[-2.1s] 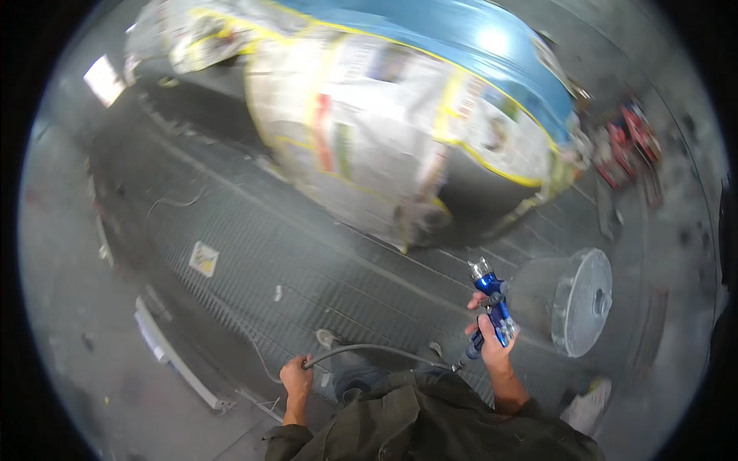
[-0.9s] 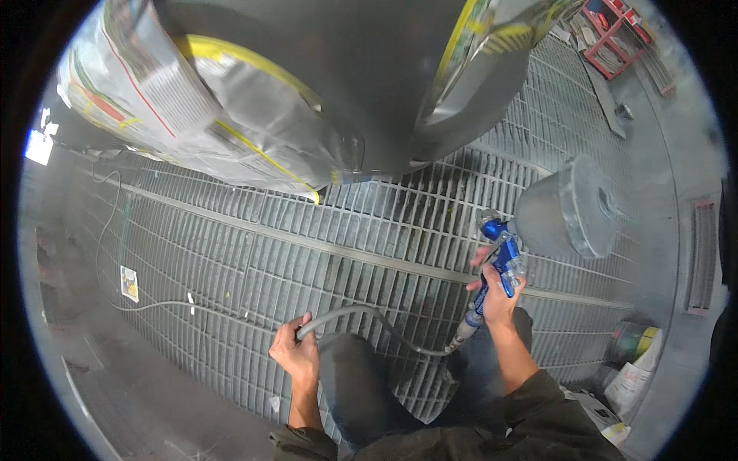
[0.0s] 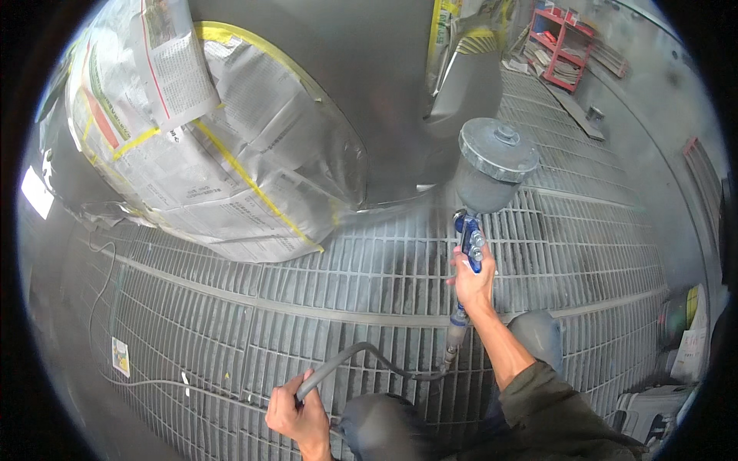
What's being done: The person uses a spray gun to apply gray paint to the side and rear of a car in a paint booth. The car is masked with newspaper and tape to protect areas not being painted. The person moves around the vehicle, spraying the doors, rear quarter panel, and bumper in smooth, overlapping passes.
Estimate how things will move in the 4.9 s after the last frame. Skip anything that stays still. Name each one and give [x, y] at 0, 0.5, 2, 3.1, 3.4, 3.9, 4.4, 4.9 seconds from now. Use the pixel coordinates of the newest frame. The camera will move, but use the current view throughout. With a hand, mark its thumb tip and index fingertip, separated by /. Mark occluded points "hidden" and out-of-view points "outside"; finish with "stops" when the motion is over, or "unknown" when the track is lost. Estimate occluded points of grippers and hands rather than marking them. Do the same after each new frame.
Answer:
blue spray gun with gray cup: [474, 219] [480, 196] [558, 98] [521, 97] [526, 72] [559, 59] [530, 102] [541, 117]
gray air hose: [361, 346] [366, 356] [396, 327] [525, 292] [520, 279] [529, 221] [508, 266] [508, 270]
left hand: [307, 374]/[301, 382] [291, 384]/[288, 389] [286, 362]/[285, 364] [470, 347]/[469, 362] [476, 343]/[476, 356] [514, 289]/[512, 295] [483, 319]/[481, 318] [491, 328]/[490, 330]
right hand: [451, 256]/[458, 233] [465, 238]/[462, 236] [556, 129]/[541, 118] [553, 127]/[532, 129] [547, 101]/[542, 106] [560, 78]/[558, 80] [547, 134]/[534, 125] [544, 141]/[540, 143]

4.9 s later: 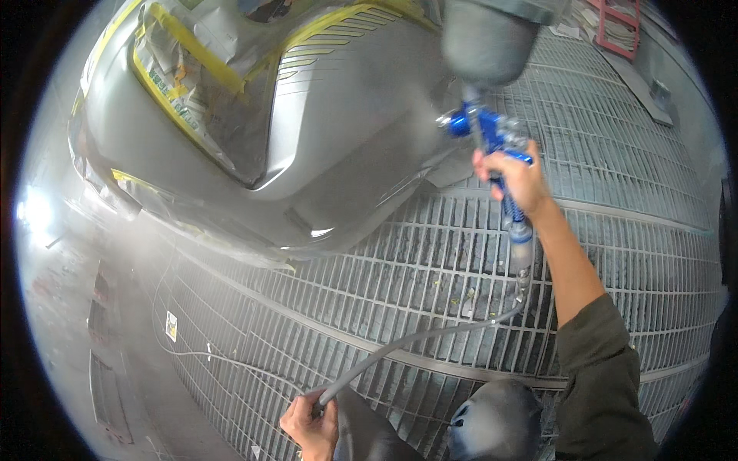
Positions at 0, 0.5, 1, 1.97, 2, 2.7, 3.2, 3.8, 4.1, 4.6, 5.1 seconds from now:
blue spray gun with gray cup: [479, 115] [392, 248] [486, 204] [523, 295] [523, 295] hidden hidden hidden hidden hidden hidden
gray air hose: [404, 341] [373, 369] [436, 347] [385, 378] [385, 377] [348, 396] hidden hidden hidden hidden hidden
left hand: [324, 397]/[318, 398] [326, 405]/[318, 401] [381, 395]/[374, 388] [328, 390]/[332, 377] [326, 388]/[329, 375] [209, 412]/[207, 406] unknown
right hand: [483, 158]/[480, 161] [396, 295]/[384, 280] [484, 239]/[476, 228] [508, 324]/[500, 300] [508, 323]/[500, 300] unknown

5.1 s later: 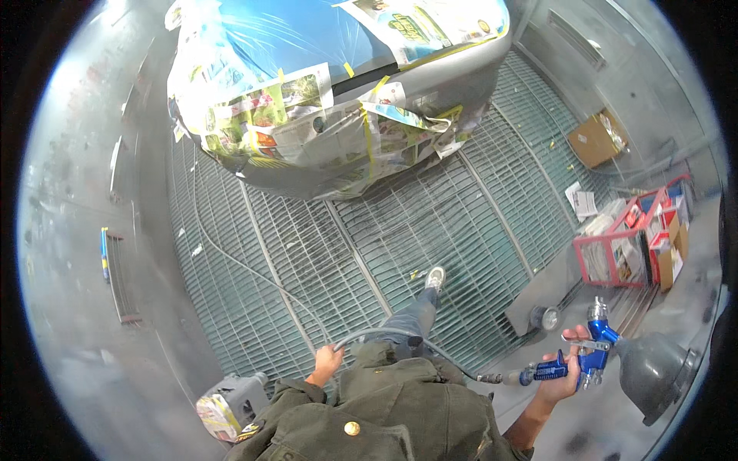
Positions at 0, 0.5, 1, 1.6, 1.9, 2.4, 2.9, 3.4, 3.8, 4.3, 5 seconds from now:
blue spray gun with gray cup: [605, 349] [651, 234] [650, 154] [622, 82] [610, 59] [590, 42] [582, 46] [547, 31] [518, 57] [502, 71] [505, 50]
gray air hose: [398, 332] [466, 296] [533, 254] [560, 198] [561, 185] [572, 152] [587, 145] [552, 101] [521, 94] stops
left hand: [344, 347]/[341, 352] [415, 319]/[411, 319] [490, 269]/[484, 279] [522, 207]/[518, 216] [525, 191]/[522, 198] [547, 162]/[545, 165] [570, 162]/[569, 166] [547, 112]/[550, 118] [523, 103]/[528, 108] stops
right hand: [575, 357]/[586, 330] [633, 243]/[628, 227] [643, 165]/[633, 156] [622, 93]/[613, 87] [610, 69]/[601, 64] [595, 50]/[585, 51] [588, 52]/[579, 54] [552, 37]/[545, 36] [522, 64]/[515, 61] [510, 77]/[505, 78] [513, 59]/[511, 59]

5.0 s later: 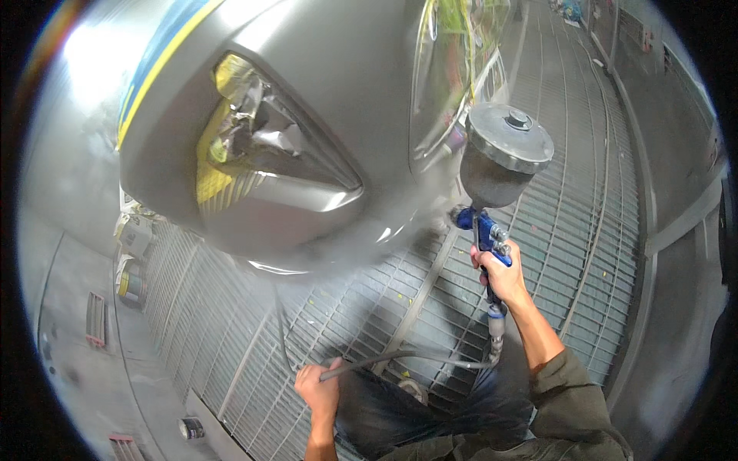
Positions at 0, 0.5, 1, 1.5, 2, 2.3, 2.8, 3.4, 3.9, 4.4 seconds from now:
blue spray gun with gray cup: [484, 216] [476, 172] [425, 110] outside hidden outside outside hidden outside outside
gray air hose: [401, 354] [405, 358] [408, 379] [447, 364] [450, 382] [474, 379] [475, 362] [489, 336] [507, 311] [504, 291]
left hand: [338, 361]/[327, 374] [325, 362]/[312, 375] [307, 368]/[293, 387] [323, 374]/[303, 392] [291, 373]/[281, 393] [320, 373]/[303, 394] [314, 368]/[300, 389] [322, 356]/[316, 374] [342, 346]/[329, 362] [343, 350]/[336, 357]
right hand: [477, 258]/[472, 253] [478, 221]/[475, 224] [465, 187]/[429, 164] [536, 33]/[520, 41] unknown

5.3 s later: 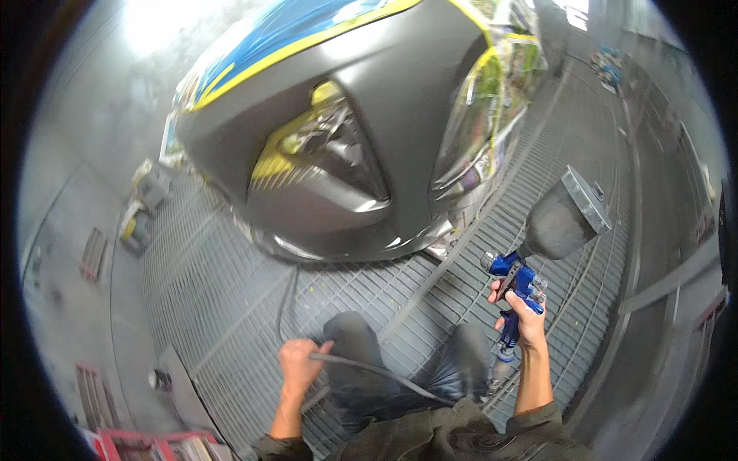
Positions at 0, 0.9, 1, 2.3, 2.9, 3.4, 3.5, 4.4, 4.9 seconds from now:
blue spray gun with gray cup: [522, 265] [422, 292] [388, 298] [410, 290] [306, 280] [361, 269] [331, 260] [360, 227] [279, 219]
gray air hose: [375, 370] [299, 327] [289, 322] [289, 329] [263, 328] [268, 333] [259, 332] [268, 330] [249, 325]
left hand: [331, 346]/[314, 354] [290, 316]/[271, 323] [282, 314]/[268, 317] [250, 330]/[244, 329] [246, 316]/[237, 318] [236, 313]/[228, 316] [229, 312]/[221, 315] [227, 311]/[218, 315] [209, 300]/[201, 307]
right hand: [510, 293]/[503, 280] [397, 309]/[412, 293] [365, 310]/[383, 295] [392, 305]/[393, 304] [296, 303]/[306, 281] [348, 294]/[351, 293] [318, 288]/[324, 281] [352, 254]/[354, 259] [272, 251]/[282, 236]

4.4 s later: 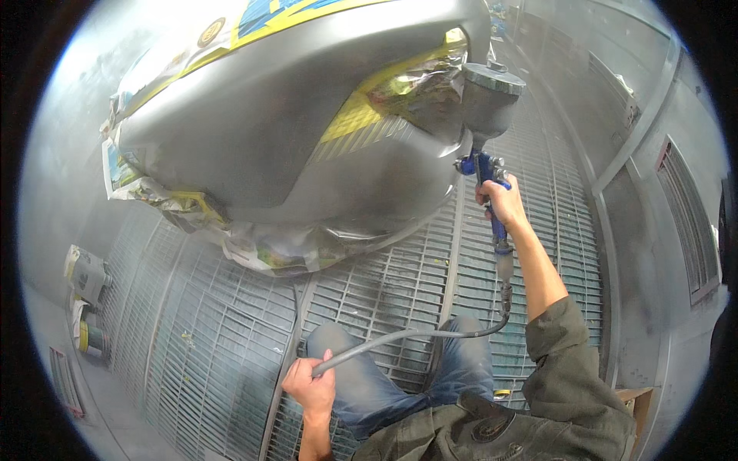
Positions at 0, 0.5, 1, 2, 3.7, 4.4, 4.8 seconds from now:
blue spray gun with gray cup: [482, 159] [403, 175] [428, 140] [516, 293] [282, 244] [240, 235] [247, 224]
gray air hose: [406, 333] [372, 348] [380, 336] [386, 384] [217, 345] stops
left hand: [329, 354]/[318, 368] [291, 358]/[286, 375] [289, 353]/[283, 371] [320, 369]/[313, 381] [178, 332]/[170, 339] stops
right hand: [481, 187]/[481, 192] [414, 214]/[404, 198] [432, 175]/[428, 179] [502, 319]/[497, 301] [272, 269]/[276, 272] [235, 265]/[239, 258] [241, 252]/[250, 251]

